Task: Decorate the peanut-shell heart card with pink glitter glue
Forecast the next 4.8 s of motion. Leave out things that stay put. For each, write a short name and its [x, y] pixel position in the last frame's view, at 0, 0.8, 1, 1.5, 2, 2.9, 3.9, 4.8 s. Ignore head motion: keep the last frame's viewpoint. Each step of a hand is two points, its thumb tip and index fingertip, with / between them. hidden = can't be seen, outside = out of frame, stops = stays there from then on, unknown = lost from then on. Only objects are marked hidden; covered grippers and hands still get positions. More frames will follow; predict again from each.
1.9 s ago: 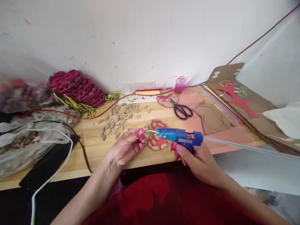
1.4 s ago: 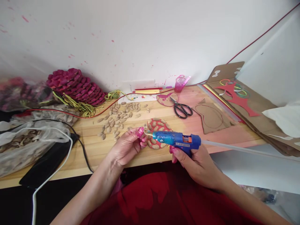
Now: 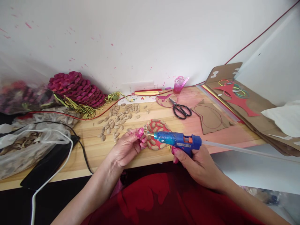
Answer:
blue hot glue gun: [179, 141] [187, 129] [189, 126] [186, 125] stops
single peanut shell: [146, 129] [151, 134] [155, 135] hidden hidden hidden hidden hidden
left hand: [146, 130]/[141, 138] [153, 134]/[148, 134] [158, 140]/[156, 139] [158, 140]/[159, 145] [158, 141]/[159, 146] [156, 140]/[155, 144] [152, 136]/[157, 137] [155, 139]/[156, 143]
right hand: [174, 147]/[176, 162] [182, 134]/[180, 149] [183, 128]/[180, 139] [180, 128]/[175, 135] [179, 129]/[176, 136] [179, 130]/[175, 135] stops

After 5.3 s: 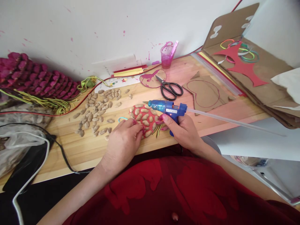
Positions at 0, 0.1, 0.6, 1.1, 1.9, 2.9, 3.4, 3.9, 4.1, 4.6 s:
blue hot glue gun: [171, 109] [170, 109] [170, 110] [170, 109] [171, 110] [172, 109] [171, 109] [174, 107] [179, 105] [213, 96]
left hand: [139, 129]/[141, 133] [139, 129]/[142, 133] [139, 129]/[141, 134] [134, 137]/[147, 130] [144, 137]/[147, 130] [145, 135]/[148, 133] [144, 135]/[148, 133] stops
right hand: [162, 115]/[159, 120] [161, 115]/[159, 121] [161, 115]/[159, 120] [162, 115]/[159, 120] [161, 115]/[159, 119] [159, 114]/[161, 116] [160, 113]/[162, 118] [165, 111]/[164, 115] [170, 107]/[168, 112] [204, 106]/[204, 109]

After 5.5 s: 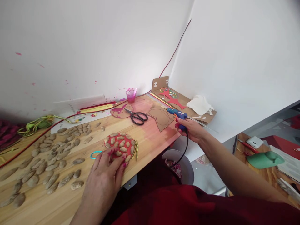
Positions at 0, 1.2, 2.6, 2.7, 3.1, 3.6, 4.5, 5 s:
blue hot glue gun: [179, 116] [167, 116] [164, 117] stops
right hand: [174, 118]/[177, 121] [160, 121]/[163, 121] [163, 127]/[163, 122] [164, 126]/[163, 121] [163, 126]/[164, 120] [159, 129]/[163, 120] [144, 136]/[145, 133] [127, 138]/[127, 134]

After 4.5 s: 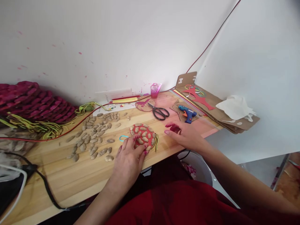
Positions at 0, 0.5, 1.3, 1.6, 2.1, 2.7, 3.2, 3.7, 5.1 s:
pile of loose peanut shells: [93, 134] [93, 134] [94, 131] [95, 129] [96, 128] [95, 128] [99, 127] [98, 128] [94, 126]
left hand: [143, 149]/[146, 147] [145, 149]/[148, 147] [111, 153]/[109, 138] [114, 147]/[112, 134] [115, 138]/[111, 126] [117, 131]/[109, 122] [86, 141]/[83, 132] [95, 148]/[79, 139] [118, 150]/[118, 135]
right hand: [166, 131]/[166, 128] [149, 130]/[149, 126] [152, 132]/[151, 128] stops

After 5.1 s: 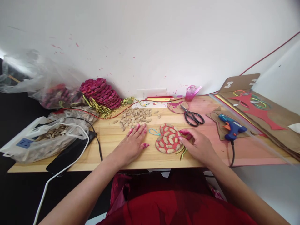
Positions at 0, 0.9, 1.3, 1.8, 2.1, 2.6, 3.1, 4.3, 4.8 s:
red heart card covered with peanut shells: [169, 139] [169, 139] [171, 137] [173, 126] [182, 119] [173, 89] [172, 96] [168, 96] [167, 98]
left hand: [146, 142]/[147, 129] [161, 150]/[156, 141] [162, 147]/[158, 139] [168, 130]/[160, 120] [173, 120]/[166, 111] [170, 101]/[166, 98] [170, 106]/[164, 105] [168, 103]/[164, 101] [167, 103]/[163, 100]
right hand: [181, 137]/[180, 133] [177, 137]/[178, 132] [179, 136]/[180, 129] [183, 130]/[187, 122] [188, 126]/[185, 128] [193, 107]/[193, 107] [189, 115]/[192, 115] [197, 95]/[204, 92] [192, 88]/[193, 88]

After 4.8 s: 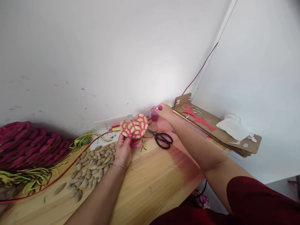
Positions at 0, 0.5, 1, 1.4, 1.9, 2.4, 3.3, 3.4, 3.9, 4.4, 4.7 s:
red heart card covered with peanut shells: [135, 127] [133, 128] [133, 128] [133, 126] [129, 130] stops
pink glitter glue applicator: [157, 109] [158, 109] [155, 109] [158, 103] [138, 107] [135, 111] stops
right hand: [155, 110]/[156, 109] [156, 108]/[157, 108] [155, 109]/[155, 111] [157, 100]/[157, 104] [138, 103]/[139, 106] [136, 107]/[136, 111] [136, 107]/[136, 110] [137, 107]/[137, 110] [135, 109]/[135, 112] stops

